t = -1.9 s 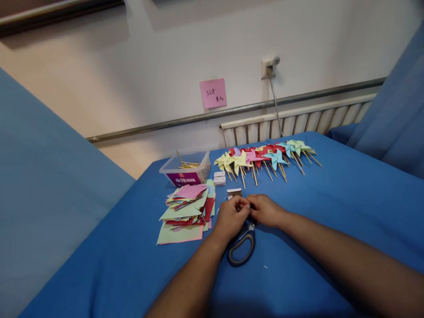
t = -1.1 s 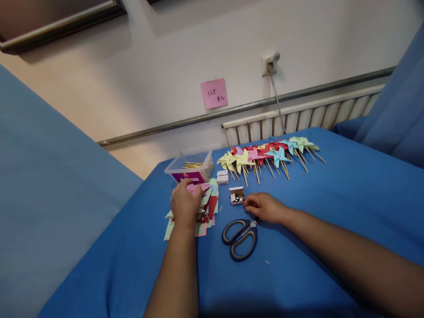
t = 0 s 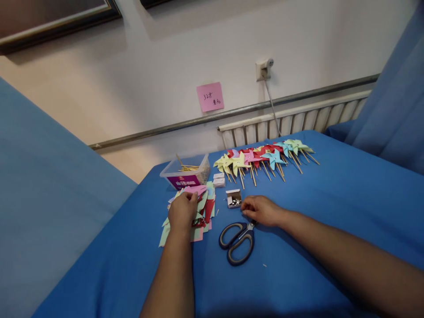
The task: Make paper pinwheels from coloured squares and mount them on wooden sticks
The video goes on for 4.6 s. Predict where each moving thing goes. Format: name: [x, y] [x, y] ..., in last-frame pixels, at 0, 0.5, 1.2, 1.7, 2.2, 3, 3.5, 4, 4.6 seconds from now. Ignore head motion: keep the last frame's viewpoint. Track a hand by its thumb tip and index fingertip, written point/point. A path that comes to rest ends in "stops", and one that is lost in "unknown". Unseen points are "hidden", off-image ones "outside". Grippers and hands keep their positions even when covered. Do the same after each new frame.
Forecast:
pink paper square for a pinwheel: [195, 190] [195, 191] [195, 190] [193, 188] [192, 189] [217, 186] [237, 197] [239, 196] [230, 193]
left hand: [195, 193]/[195, 199] [200, 195]/[193, 196] [200, 195]/[195, 195] [195, 192]/[195, 197] [191, 194]/[193, 196] [208, 186]/[203, 185] [231, 193]/[228, 190] [236, 195]/[236, 190] [229, 193]/[228, 186]
right hand: [245, 214]/[243, 213] [245, 213]/[242, 212] [244, 213]/[241, 211] [243, 213]/[241, 211] [244, 212]/[241, 212] [241, 196]/[241, 201] [244, 191]/[247, 195] [246, 188]/[249, 195] [243, 211]/[234, 200]

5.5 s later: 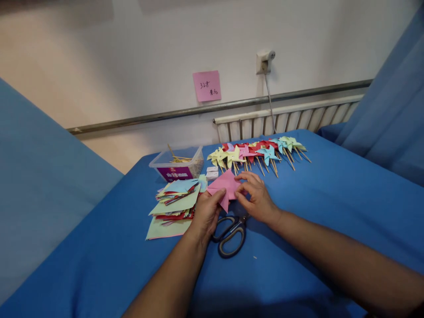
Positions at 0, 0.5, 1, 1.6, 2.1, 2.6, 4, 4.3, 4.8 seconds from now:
pink paper square for a pinwheel: [225, 188] [226, 188] [226, 188] [230, 191] [236, 203] [236, 191] [228, 188] stops
left hand: [228, 189]/[226, 183] [231, 191]/[229, 183] [233, 193]/[230, 183] [232, 196]/[230, 190] [237, 205]/[235, 195] [237, 195]/[235, 190] [232, 194]/[230, 190] stops
right hand: [237, 193]/[237, 196] [237, 194]/[237, 196] [238, 195]/[238, 198] [241, 190]/[241, 179] [237, 204]/[233, 196] [238, 189]/[241, 184] [236, 197]/[236, 198] [239, 194]/[240, 198] [238, 196]/[240, 200]

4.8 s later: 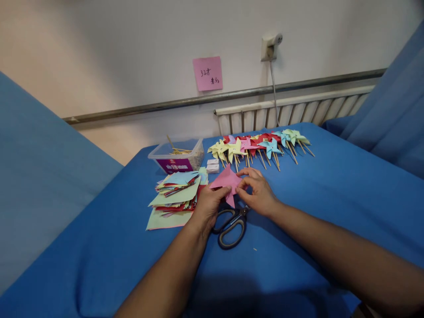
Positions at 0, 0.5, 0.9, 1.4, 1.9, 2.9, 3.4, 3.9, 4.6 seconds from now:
pink paper square for a pinwheel: [228, 183] [228, 183] [228, 183] [228, 183] [236, 204] [237, 187] [227, 180] [229, 182] [231, 184]
left hand: [234, 189]/[232, 181] [235, 190]/[232, 182] [235, 189]/[232, 181] [234, 189]/[232, 182] [237, 207]/[237, 196] [237, 188]/[236, 182] [225, 183]/[224, 176] [230, 185]/[229, 179] [235, 187]/[233, 182]
right hand: [238, 188]/[240, 193] [238, 189]/[240, 193] [238, 189]/[240, 193] [238, 188]/[239, 189] [236, 201]/[234, 185] [236, 185]/[240, 178] [240, 192]/[237, 175] [234, 191]/[236, 193] [239, 187]/[241, 191]

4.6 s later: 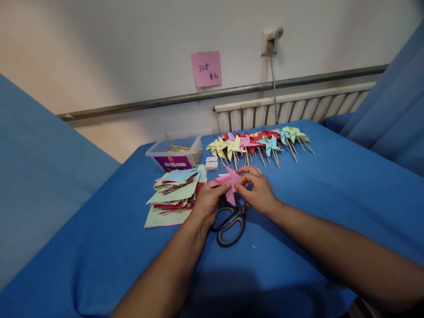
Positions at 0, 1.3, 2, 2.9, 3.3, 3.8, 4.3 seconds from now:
pink paper square for a pinwheel: [230, 182] [229, 184] [237, 203] [236, 186] [225, 181] [225, 181] [229, 181]
left hand: [233, 185]/[231, 180] [233, 188]/[231, 183] [237, 206]/[232, 198] [237, 186]/[235, 181] [225, 181]/[223, 175] [227, 182]/[226, 176] [233, 185]/[230, 181]
right hand: [238, 185]/[240, 189] [237, 185]/[239, 188] [236, 204]/[233, 189] [234, 183]/[240, 177] [240, 190]/[234, 176] [233, 189]/[234, 191] [236, 184]/[240, 188]

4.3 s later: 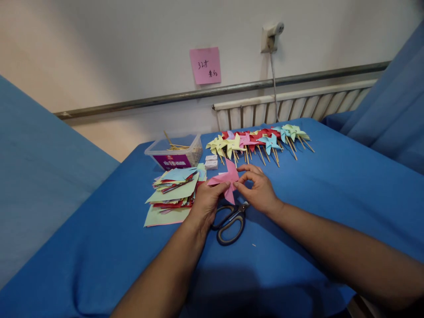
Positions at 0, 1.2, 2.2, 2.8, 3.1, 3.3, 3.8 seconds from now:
pink paper square for a pinwheel: [229, 180] [230, 181] [230, 182] [232, 185] [235, 192] [234, 189] [235, 184]
left hand: [232, 183]/[229, 179] [233, 184]/[231, 182] [235, 183]/[232, 180] [233, 188]/[231, 183] [237, 195]/[238, 187] [237, 192]/[235, 187] [237, 189]/[230, 188]
right hand: [236, 183]/[239, 187] [234, 184]/[238, 189] [235, 183]/[239, 188] [238, 178]/[241, 175] [233, 190]/[236, 181] [233, 186]/[236, 179] [235, 183]/[240, 176]

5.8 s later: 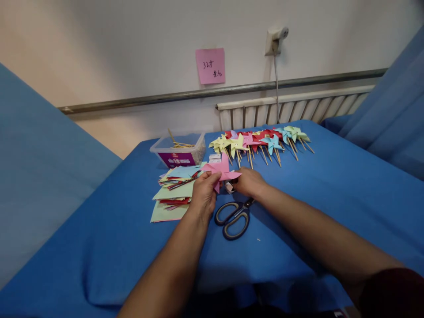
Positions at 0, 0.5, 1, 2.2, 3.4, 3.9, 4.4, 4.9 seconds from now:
right hand: [234, 183]/[233, 182] [233, 181]/[231, 181] [229, 184]/[229, 180] [232, 178]/[230, 178] [252, 185]/[249, 186] [251, 185]/[248, 186] [251, 182]/[250, 185] [251, 184]/[251, 187]

